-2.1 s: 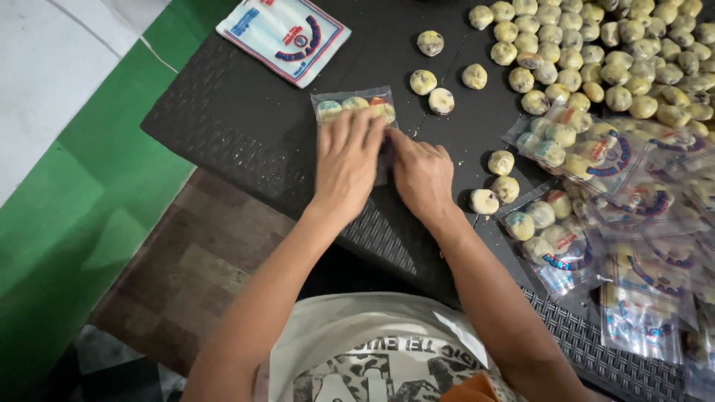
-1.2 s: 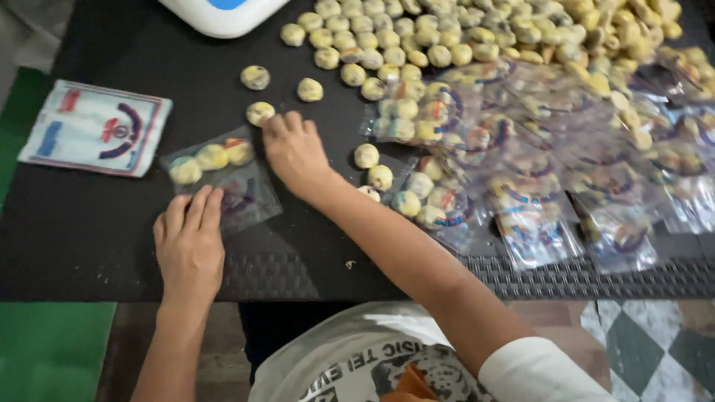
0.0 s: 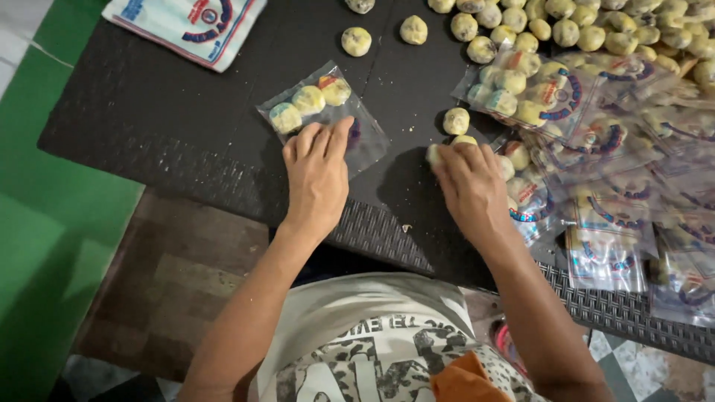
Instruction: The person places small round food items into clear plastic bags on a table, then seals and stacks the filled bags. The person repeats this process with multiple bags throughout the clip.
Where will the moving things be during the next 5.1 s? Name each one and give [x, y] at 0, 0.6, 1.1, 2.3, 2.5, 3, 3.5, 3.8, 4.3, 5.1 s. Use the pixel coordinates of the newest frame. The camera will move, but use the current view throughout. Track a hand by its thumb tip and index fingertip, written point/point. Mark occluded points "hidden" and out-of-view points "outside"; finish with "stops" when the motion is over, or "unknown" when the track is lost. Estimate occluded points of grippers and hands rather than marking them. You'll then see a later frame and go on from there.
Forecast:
clear printed plastic bag: [324, 121] [326, 118] [316, 119] [298, 113] [301, 112] [307, 110] [381, 109] [503, 77] [542, 81] [543, 87]
round yellow pastry: [437, 155] [361, 151] hidden [307, 127] [305, 117] [309, 117] hidden hidden hidden hidden
round yellow pastry: [465, 143] [461, 148] [372, 163] [337, 120] [333, 110] [338, 110] hidden hidden hidden hidden
left hand: [341, 143]/[348, 121] [376, 158]/[365, 124] [349, 148]/[354, 131] [306, 143]/[309, 139] [308, 148]/[312, 140] [306, 155]/[316, 154] [390, 143]/[383, 130] [460, 84]/[474, 67] [521, 90]/[518, 50] [217, 55]/[212, 33]
right hand: [435, 165]/[437, 148] [451, 165]/[471, 132] [364, 181]/[378, 149] [350, 138]/[344, 135] [353, 139]/[344, 131] [341, 160]/[338, 146] [400, 131]/[399, 127] [528, 63]/[514, 75] [565, 40]/[534, 33] [465, 83]/[477, 42]

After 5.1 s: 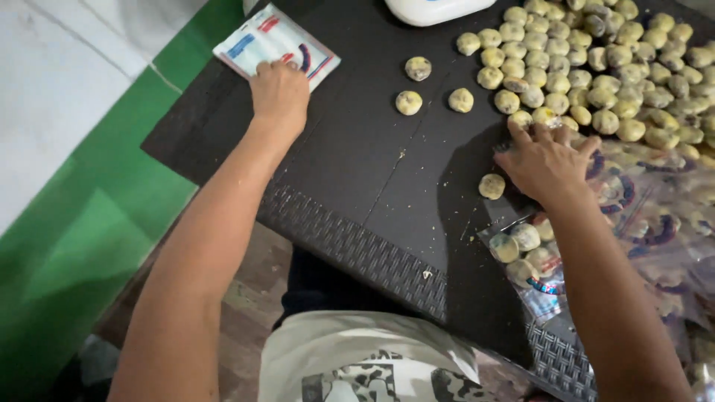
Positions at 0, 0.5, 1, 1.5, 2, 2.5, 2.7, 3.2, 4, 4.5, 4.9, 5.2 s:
clear printed plastic bag: [570, 168] [548, 160] stops
clear printed plastic bag: [279, 50] [281, 49] [390, 114] [370, 99] [349, 120] [343, 123] [345, 123] [344, 121] [344, 128] [339, 126] [334, 130] [335, 131]
clear printed plastic bag: hidden hidden [434, 133] [398, 133] [383, 141] [380, 134] [384, 118] [379, 145] [371, 140] [369, 142] [363, 136] [363, 132]
round yellow pastry: [409, 103] [409, 103] [409, 103] [409, 103] [397, 100] [411, 151] [381, 162] hidden hidden hidden hidden hidden
round yellow pastry: [460, 100] [460, 100] [460, 100] [460, 100] [460, 100] [460, 100] [460, 100] [448, 102] [419, 172] [375, 150] [370, 148] [366, 146]
round yellow pastry: [418, 68] [418, 68] [418, 68] [418, 68] [418, 68] [418, 68] [418, 68] [418, 68] [418, 68] [406, 65] [423, 169] [398, 161]
left hand: [287, 99]/[287, 82] [282, 74]/[282, 78] [395, 157]/[391, 154] [370, 126]/[375, 126] [371, 155]/[375, 148] [375, 148]/[373, 132] [376, 147]/[375, 125] [372, 160]/[378, 132] [373, 155]/[376, 135] [380, 162]/[371, 138] [365, 161]/[368, 142] [365, 162]/[374, 143]
right hand: [495, 153]/[511, 120] [429, 181]/[435, 155] [412, 137]/[410, 150] [394, 145]/[393, 151] [392, 108]/[400, 102] [416, 146]/[427, 139] [382, 144]/[387, 142] [451, 114]/[458, 92] [402, 183]/[421, 162] [403, 81]/[403, 53] [403, 176]/[425, 156] [388, 177]/[407, 149]

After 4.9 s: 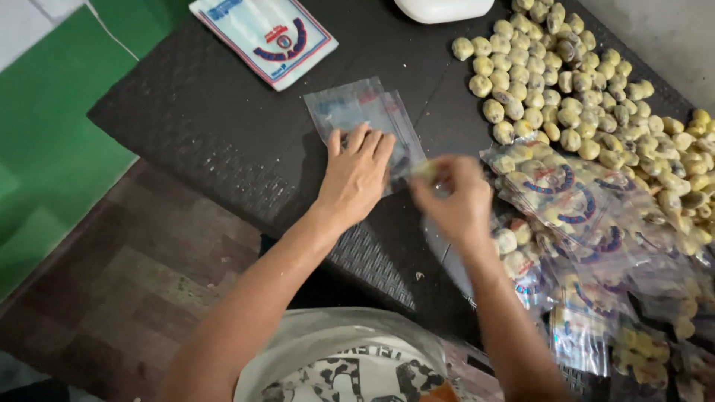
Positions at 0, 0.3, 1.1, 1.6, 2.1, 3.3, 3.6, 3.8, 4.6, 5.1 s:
clear printed plastic bag: [353, 125] [354, 127] [359, 119] [364, 119] [371, 122] [356, 129] [356, 128] [359, 130] [359, 135] [358, 138]
clear printed plastic bag: [391, 136] [394, 134] [407, 154] stops
round yellow pastry: hidden hidden hidden hidden [336, 123] [321, 113] [328, 108] stops
round yellow pastry: [385, 148] [381, 146] [371, 139] [371, 138] [368, 122] [351, 107] [356, 104] [356, 106] stops
round yellow pastry: [427, 172] [403, 162] [390, 143] [391, 141] [391, 122] [375, 105] stops
round yellow pastry: [494, 111] [494, 111] [494, 111] [494, 111] [494, 111] [490, 107] [473, 119] [461, 126] hidden hidden
round yellow pastry: [504, 132] [504, 132] [504, 132] [504, 132] [504, 132] [504, 132] [504, 132] [504, 132] [442, 163] [413, 148]
left hand: [382, 162]/[389, 142] [383, 162]/[394, 144] [368, 148]/[380, 130] [374, 146]/[385, 136] [349, 149]/[361, 144] [358, 166]/[378, 141] [368, 156]/[380, 128] [368, 154]/[377, 125] [367, 156]/[383, 129] [378, 151]/[380, 127]
right hand: [414, 180]/[437, 160] [398, 179]/[422, 152] [385, 162]/[404, 146] [387, 158]/[401, 152] [402, 154]/[395, 146] [498, 108]/[499, 98] [461, 116]/[468, 108] [466, 126]/[476, 123] [442, 177]/[459, 162] [416, 161]/[419, 136]

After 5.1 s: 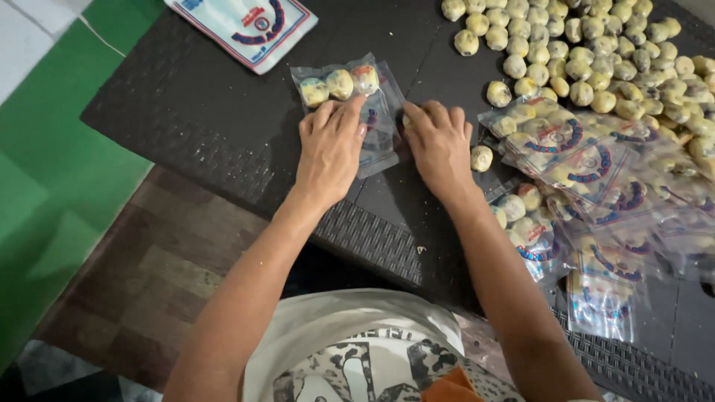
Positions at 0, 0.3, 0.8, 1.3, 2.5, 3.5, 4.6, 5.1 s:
clear printed plastic bag: [342, 112] [344, 108] [340, 110] [337, 116] [334, 107] [347, 109] [362, 97] [361, 97]
round yellow pastry: [480, 159] [480, 159] [472, 164] [382, 168] [373, 128] [374, 111] [388, 110] [388, 107]
round yellow pastry: [314, 92] [315, 92] [312, 96] [308, 93] [301, 98] [320, 82] [343, 70] [342, 68]
round yellow pastry: [340, 84] [341, 85] [336, 86] [335, 89] [327, 85] [347, 81] [369, 74] [369, 72]
round yellow pastry: [364, 79] [366, 82] [360, 81] [361, 89] [352, 77] [374, 83] [394, 82] [394, 81]
round yellow pastry: hidden hidden hidden hidden hidden [324, 111] [337, 100] [336, 97]
round yellow pastry: [409, 121] [390, 155] [375, 136] hidden hidden [350, 110] [364, 101] [363, 98]
left hand: [363, 123]/[363, 98] [366, 126]/[365, 101] [372, 138]/[375, 119] [364, 134]/[367, 131] [370, 131]/[379, 108] [331, 143]/[334, 103] unknown
right hand: [408, 131]/[409, 105] [380, 166]/[401, 144] [468, 174]/[476, 151] [370, 183]/[389, 161] [381, 134]/[385, 132] [384, 147]/[384, 137] [388, 144]/[383, 137] [389, 141]/[385, 136]

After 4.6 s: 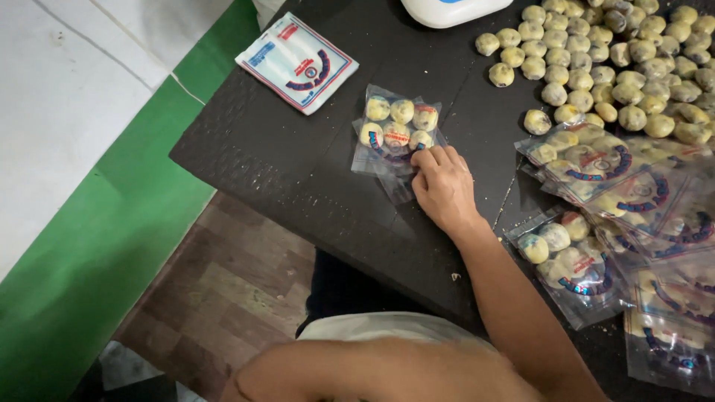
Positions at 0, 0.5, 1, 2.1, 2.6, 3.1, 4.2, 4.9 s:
clear printed plastic bag: [395, 132] [395, 132] [404, 134] [586, 264] hidden hidden hidden hidden
clear printed plastic bag: hidden hidden hidden hidden [301, 63] [293, 63] [335, 100] [402, 147]
few clear printed plastic bags: hidden hidden hidden hidden hidden [293, 63] [300, 65] [319, 74]
round yellow pastry: [502, 75] [502, 75] [502, 75] [502, 75] [502, 75] [502, 75] [502, 75] [473, 118]
right hand: [420, 174]/[415, 168] [421, 171]/[417, 166] [434, 167]/[429, 163] [587, 250]/[590, 249] unknown

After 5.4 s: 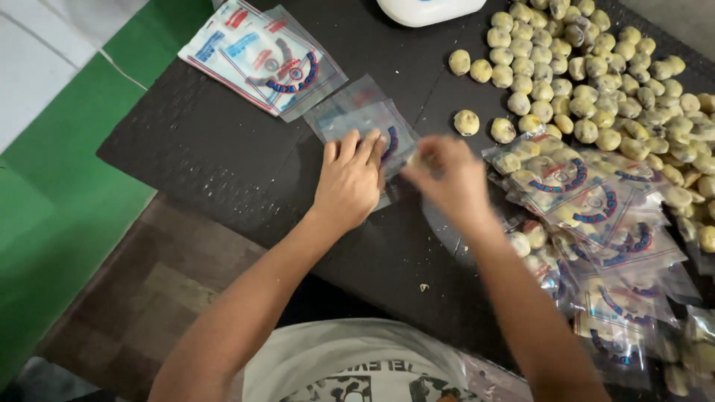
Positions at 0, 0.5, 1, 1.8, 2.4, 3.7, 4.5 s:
clear printed plastic bag: [369, 147] [368, 145] [380, 149] [381, 155] [377, 154] [369, 137] [371, 138]
round yellow pastry: [466, 123] [466, 123] [464, 122] [454, 130] [392, 168] hidden [373, 122]
round yellow pastry: [425, 162] [404, 168] [385, 174] hidden hidden hidden [347, 122]
round yellow pastry: [503, 130] [503, 130] [503, 130] [499, 128] [497, 127] [402, 152] [394, 141]
left hand: [385, 165]/[383, 140] [385, 173]/[390, 143] [395, 176]/[398, 140] [395, 158]/[395, 139] [404, 172]/[403, 141] [381, 166]/[395, 151] [352, 147]/[355, 145]
right hand: [402, 169]/[420, 149] [391, 180]/[406, 157] [459, 148]/[466, 128] [449, 139]/[463, 126] [493, 142]/[500, 125] [407, 173]/[409, 170] [407, 170]/[398, 161]

